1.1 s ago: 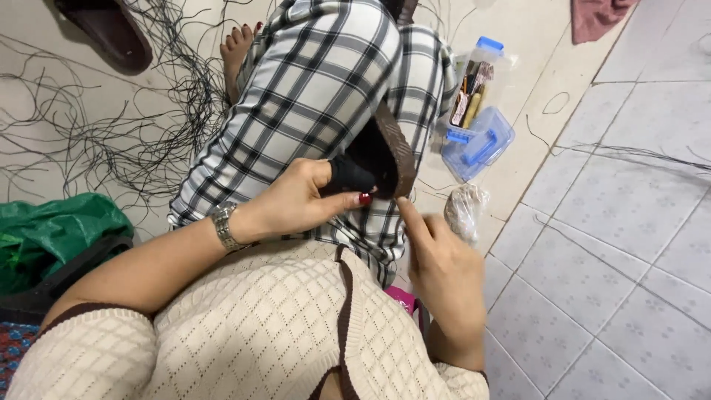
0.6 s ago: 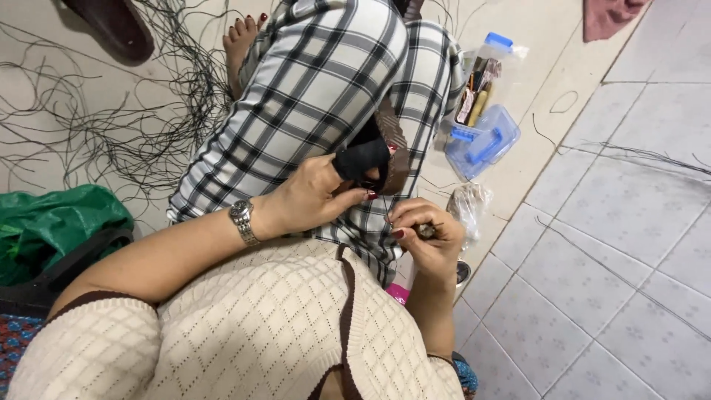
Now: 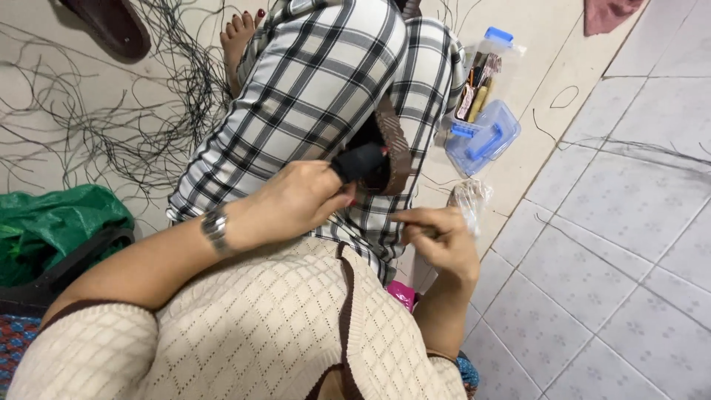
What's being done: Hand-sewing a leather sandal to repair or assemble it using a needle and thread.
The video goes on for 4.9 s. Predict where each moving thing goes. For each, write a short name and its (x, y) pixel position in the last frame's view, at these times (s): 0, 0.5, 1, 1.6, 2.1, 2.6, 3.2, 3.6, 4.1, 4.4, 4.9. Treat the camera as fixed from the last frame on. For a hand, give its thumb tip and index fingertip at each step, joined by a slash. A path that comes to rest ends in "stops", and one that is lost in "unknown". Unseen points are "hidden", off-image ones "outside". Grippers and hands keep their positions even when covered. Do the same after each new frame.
wooden-handled sewing awl: (424, 229) (611, 302) (405, 216) (404, 253) (420, 207) (418, 204) (393, 208) (386, 206) (428, 236) (422, 255) (420, 256)
black sewing thread: (372, 207) (372, 198) (371, 188) (368, 185) (365, 183) (365, 187) (364, 191) (368, 193) (396, 211) (381, 223) (383, 225)
left hand: (346, 198)/(344, 196) (91, 23)/(72, 18) (361, 176)/(331, 176) (273, 110)/(269, 93) (339, 164)/(297, 81) (382, 166)/(375, 152) (352, 190)/(330, 184) (345, 202)/(362, 188) (353, 206)/(365, 189) (360, 200)/(366, 181) (366, 200)/(371, 181)
right hand: (406, 229)/(397, 220) (642, 294)/(661, 298) (379, 197)/(378, 205) (391, 260)/(378, 230) (412, 210)/(394, 182) (411, 213)/(395, 183) (394, 215)/(389, 196) (393, 212)/(389, 198) (431, 273)/(421, 237) (383, 253)/(390, 243) (388, 247)/(395, 235)

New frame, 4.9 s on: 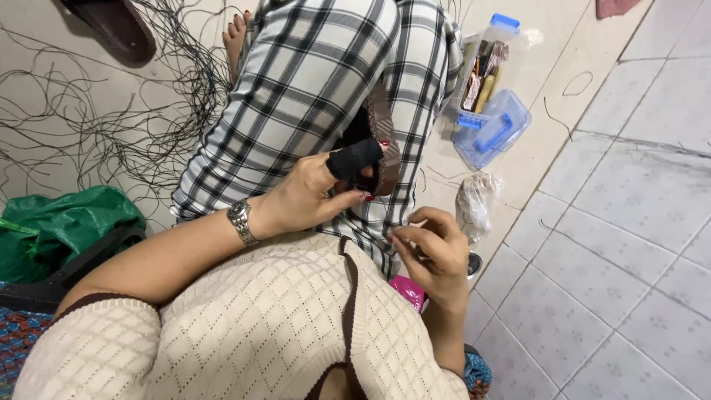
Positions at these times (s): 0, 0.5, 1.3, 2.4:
brown sandal: (375, 140) (375, 140) (377, 138) (379, 117)
wooden-handled sewing awl: (420, 251) (415, 249) hidden (407, 181)
black sewing thread: (382, 220) (381, 217) (350, 196) (362, 172)
left hand: (364, 194)/(369, 175) (364, 195)/(372, 173) (318, 193)/(315, 188) (354, 185)/(319, 182)
right hand: (387, 243)/(394, 230) (393, 233)/(394, 232) (382, 216)/(376, 204) (377, 172)/(399, 141)

